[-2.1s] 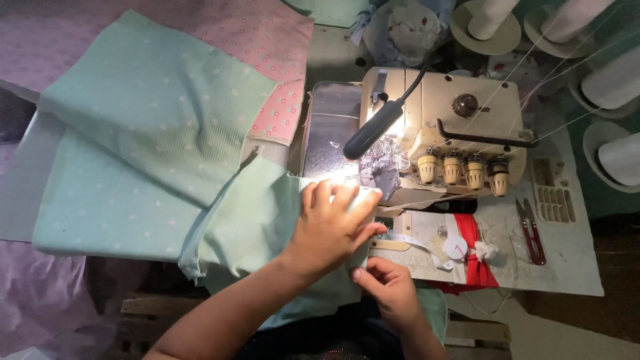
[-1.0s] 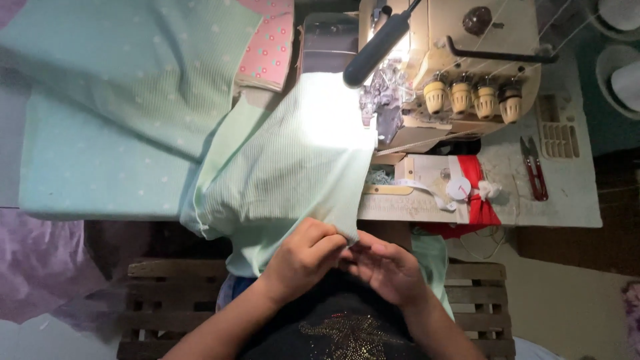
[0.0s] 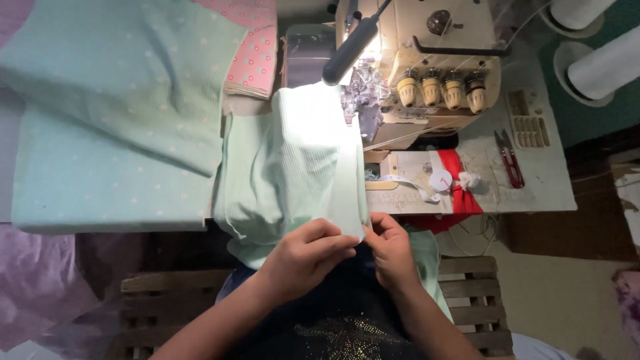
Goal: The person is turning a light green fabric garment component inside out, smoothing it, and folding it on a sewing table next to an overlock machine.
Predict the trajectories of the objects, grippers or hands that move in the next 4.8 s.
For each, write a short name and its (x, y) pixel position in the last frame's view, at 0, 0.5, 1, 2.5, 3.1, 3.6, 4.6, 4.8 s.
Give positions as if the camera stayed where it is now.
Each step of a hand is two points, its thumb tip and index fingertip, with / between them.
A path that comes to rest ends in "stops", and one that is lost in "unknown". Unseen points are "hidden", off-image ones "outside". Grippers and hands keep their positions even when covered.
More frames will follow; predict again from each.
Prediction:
light green fabric garment piece: (295, 175) (302, 176) (299, 160) (366, 212) (365, 268) (323, 259) (267, 335) (247, 284)
left hand: (349, 253)/(356, 240) (365, 244)/(370, 240) (324, 217)/(334, 208) (368, 188)/(366, 150) (197, 210)/(211, 208) (323, 287)/(328, 262) outside (134, 326)/(149, 333)
right hand: (358, 226)/(360, 221) (376, 247)/(371, 232) (352, 250)/(347, 249) (400, 176)/(389, 186) (526, 263)/(521, 275) (366, 285)/(373, 223) (411, 215)/(407, 217) (301, 193)/(307, 187)

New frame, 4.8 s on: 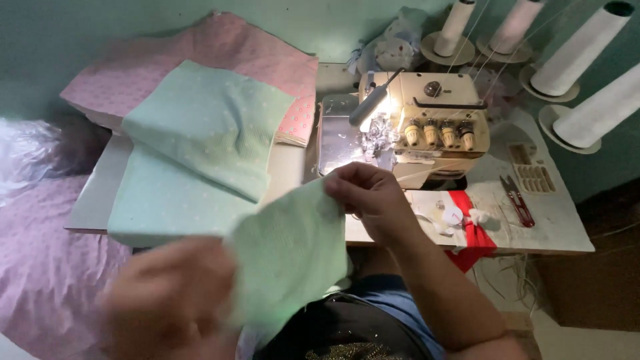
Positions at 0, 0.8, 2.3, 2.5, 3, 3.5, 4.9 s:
light green fabric garment piece: (288, 255) (260, 234) (342, 240) (347, 230) (339, 200) (339, 185) (331, 195)
left hand: (206, 280)/(213, 291) (254, 182)/(248, 177) (353, 172)/(364, 167) (361, 155)/(361, 156) (348, 136)/(356, 117) (320, 153)/(301, 165) (314, 273)/(305, 255)
right hand: (330, 188)/(335, 186) (289, 240)/(285, 227) (362, 296)/(360, 294) (365, 283)/(363, 282) (366, 239)/(366, 236) (356, 239)/(357, 237) (367, 254)/(365, 254)

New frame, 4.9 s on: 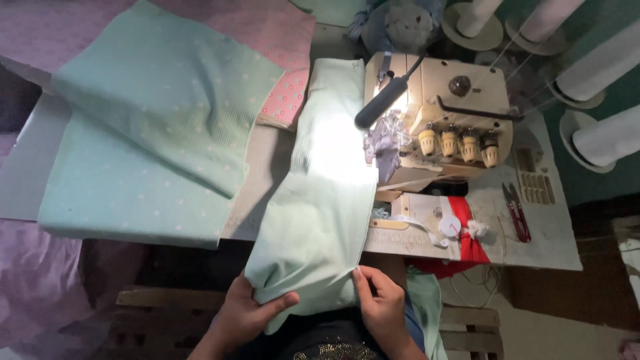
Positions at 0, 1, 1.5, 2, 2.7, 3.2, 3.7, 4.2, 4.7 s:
light green fabric garment piece: (320, 200) (328, 163) (335, 219) (349, 263) (351, 259) (330, 231) (335, 189) (343, 165) (334, 114)
left hand: (294, 295)/(285, 269) (328, 183)/(316, 172) (278, 359)/(267, 349) outside (325, 331)/(336, 350) (307, 287)/(275, 243) (313, 219)/(339, 186) (345, 133)/(337, 107) (337, 67)/(323, 51)
right hand: (357, 273)/(353, 271) (357, 244)/(355, 235) (368, 358)/(361, 335) outside outside outside (359, 341)/(354, 340) (362, 252)/(359, 230) (367, 179)/(368, 162)

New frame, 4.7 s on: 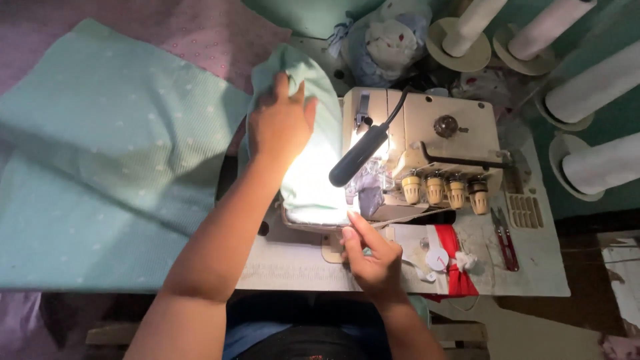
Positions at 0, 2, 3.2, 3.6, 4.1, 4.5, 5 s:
light green fabric garment piece: (312, 155) hidden hidden (422, 343) stops
light green fabric garment piece: (120, 125) (128, 121) (138, 138) (90, 195) (257, 236) (216, 230) (223, 238)
left hand: (314, 103)/(298, 85) (223, 107)/(222, 107) (107, 145)/(103, 142) outside (250, 109)/(256, 92) (333, 218)/(335, 218) (355, 240)/(352, 236)

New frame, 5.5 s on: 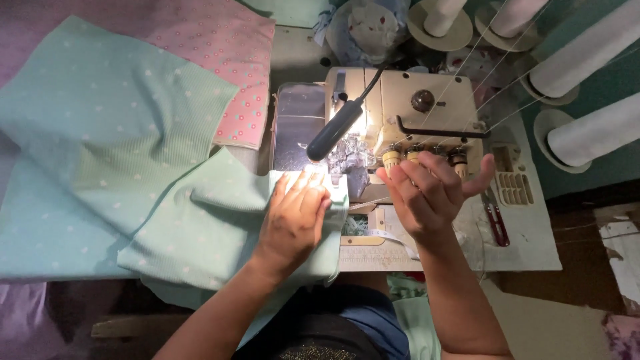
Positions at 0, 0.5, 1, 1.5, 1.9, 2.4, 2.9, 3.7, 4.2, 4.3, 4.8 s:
light green fabric garment piece: (225, 230) (219, 266) (200, 269) (233, 348) (261, 314) (278, 272) (278, 259) (279, 255) (262, 239) (256, 242) (252, 201)
left hand: (331, 202)/(324, 198) (277, 231)/(271, 227) unknown
right hand: (397, 163)/(389, 170) (352, 297)/(360, 293) (330, 308)/(328, 301) outside (326, 294)/(327, 280) (345, 262)/(355, 237) (344, 269)/(342, 268) (327, 270)/(331, 260) (332, 293)/(328, 301) (334, 317)/(326, 330) (334, 258)/(325, 261)

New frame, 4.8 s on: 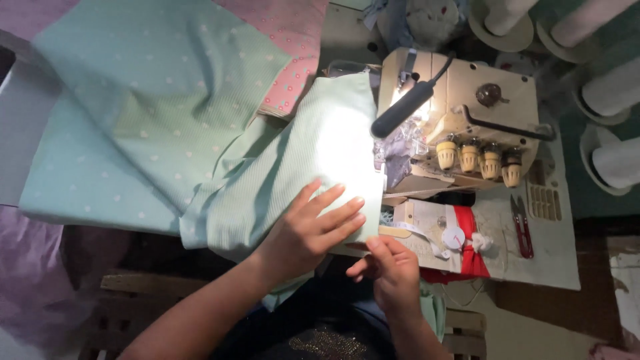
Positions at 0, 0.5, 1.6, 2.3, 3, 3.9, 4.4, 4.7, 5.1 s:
light green fabric garment piece: (300, 170) (290, 163) (313, 234) (301, 232) (261, 224) (300, 354) (258, 291) (294, 254) (298, 246)
left hand: (339, 226)/(360, 218) (355, 150)/(359, 144) (296, 202)/(297, 192) (242, 177)/(266, 173) unknown
right hand: (370, 240)/(359, 242) (388, 188)/(368, 206) (349, 305)/(339, 299) (361, 305)/(354, 305) (501, 299)/(519, 293) (322, 321)/(320, 323) (495, 319)/(516, 305) (378, 237)/(397, 207) (350, 244)/(375, 211)

